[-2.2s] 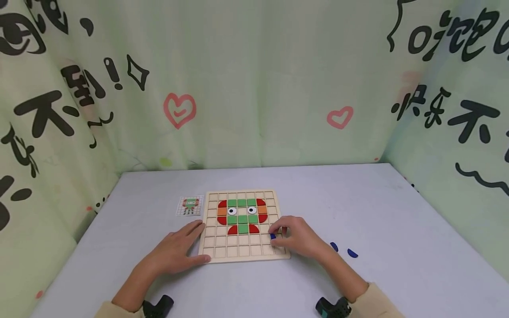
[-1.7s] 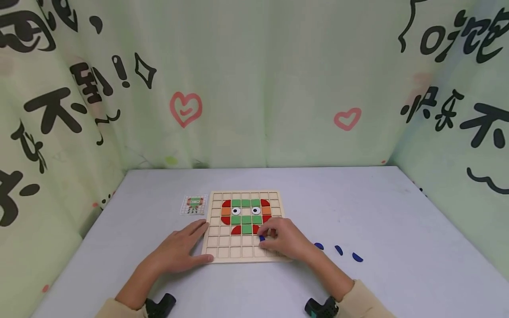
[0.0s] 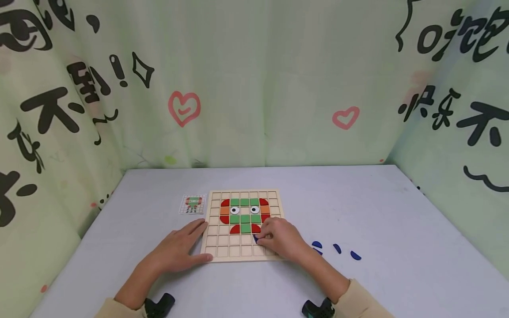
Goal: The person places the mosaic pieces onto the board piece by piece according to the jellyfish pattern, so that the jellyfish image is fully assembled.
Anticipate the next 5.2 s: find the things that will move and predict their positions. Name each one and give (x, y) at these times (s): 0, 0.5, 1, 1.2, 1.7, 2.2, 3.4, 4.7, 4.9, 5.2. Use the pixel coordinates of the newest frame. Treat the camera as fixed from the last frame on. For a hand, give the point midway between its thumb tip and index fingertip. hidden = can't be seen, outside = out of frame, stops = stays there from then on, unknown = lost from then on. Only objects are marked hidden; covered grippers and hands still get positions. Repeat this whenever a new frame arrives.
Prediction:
blue semicircle mosaic piece: (307, 252) (307, 252) (307, 252) (307, 252) (307, 252) (307, 251) (300, 242) (261, 248) stops
right hand: (263, 238) (260, 239) (262, 237) (272, 233) (298, 235) (313, 245) (303, 244) (265, 248) stops

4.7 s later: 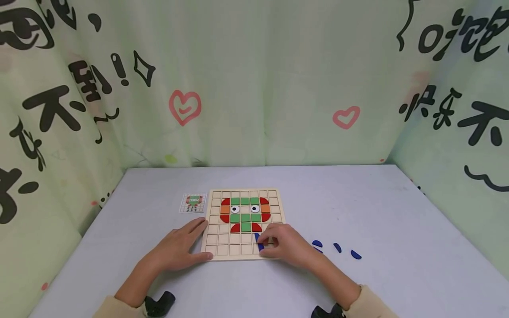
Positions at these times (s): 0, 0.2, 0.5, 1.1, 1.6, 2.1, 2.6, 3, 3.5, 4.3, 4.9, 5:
blue semicircle mosaic piece: (355, 255) (355, 255) (355, 255) (355, 255) (355, 255) (355, 255) (335, 251) (323, 246) (308, 231) (301, 220) stops
blue semicircle mosaic piece: (337, 247) (337, 247) (337, 247) (337, 247) (337, 247) (337, 247) (329, 246) (319, 244) (305, 229) (298, 218) stops
blue semicircle mosaic piece: (317, 243) (317, 243) (317, 243) (317, 243) (317, 243) (317, 243) (317, 243) (314, 241) (300, 227) (291, 218) stops
blue semicircle mosaic piece: (319, 250) (319, 250) (319, 250) (319, 250) (319, 250) (319, 250) (319, 250) (315, 249) (302, 232) (295, 224) stops
right hand: (265, 247) (264, 248) (264, 247) (283, 242) (326, 246) (347, 252) (331, 249) (321, 245) (307, 231) (303, 218) (306, 223) (308, 224)

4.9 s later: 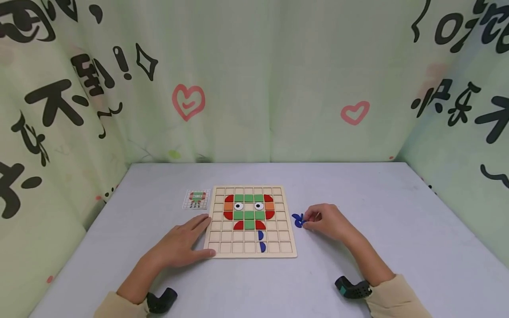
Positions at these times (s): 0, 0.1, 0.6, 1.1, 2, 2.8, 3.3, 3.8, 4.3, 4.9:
blue semicircle mosaic piece: (304, 221) (304, 221) (304, 220) (308, 220) (294, 223) (261, 232) (254, 233) stops
right hand: (311, 222) (312, 223) (309, 218) (312, 221) (297, 224) (267, 234) (258, 234) (255, 234) (274, 227) (295, 221)

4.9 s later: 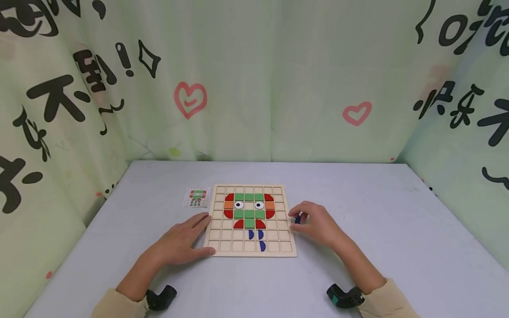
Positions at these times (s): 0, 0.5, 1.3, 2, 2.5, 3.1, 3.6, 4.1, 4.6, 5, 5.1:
blue semicircle mosaic piece: (302, 217) (302, 217) (303, 217) (304, 218) (293, 220) (275, 230) (259, 238) (253, 243) stops
right hand: (295, 221) (300, 219) (308, 217) (308, 217) (297, 220) (278, 230) (262, 240) (256, 242) (255, 244) (262, 238) (265, 235)

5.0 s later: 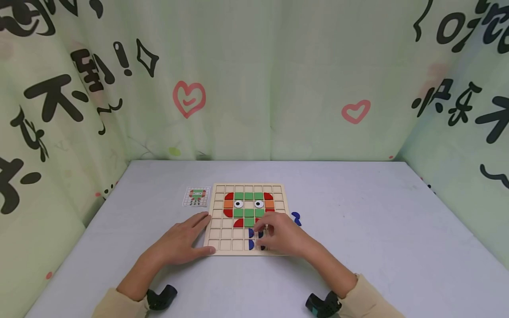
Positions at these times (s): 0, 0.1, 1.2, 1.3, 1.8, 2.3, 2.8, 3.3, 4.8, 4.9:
blue semicircle mosaic piece: (296, 215) (296, 215) (296, 215) (296, 215) (296, 216) (296, 218) (297, 217) (280, 222) (239, 232) (239, 233)
right hand: (262, 237) (265, 234) (302, 213) (303, 213) (303, 216) (302, 218) (300, 218) (284, 221) (244, 232) (244, 232)

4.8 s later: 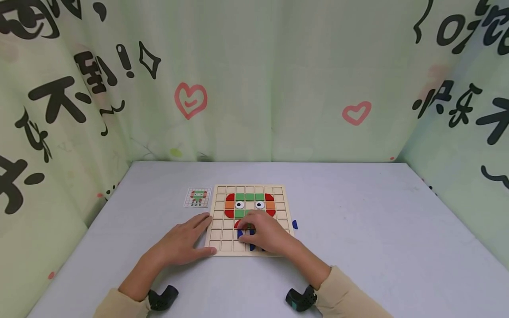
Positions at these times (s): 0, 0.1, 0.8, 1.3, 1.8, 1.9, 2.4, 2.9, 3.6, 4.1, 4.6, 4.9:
blue semicircle mosaic piece: (295, 224) (295, 224) (295, 224) (295, 224) (295, 225) (295, 224) (297, 224) (300, 224) (300, 224) (300, 225) (290, 226) (276, 229)
right hand: (245, 233) (245, 233) (274, 223) (296, 220) (301, 223) (301, 223) (306, 225) (307, 220) (305, 224) (304, 225) (294, 227) (281, 230)

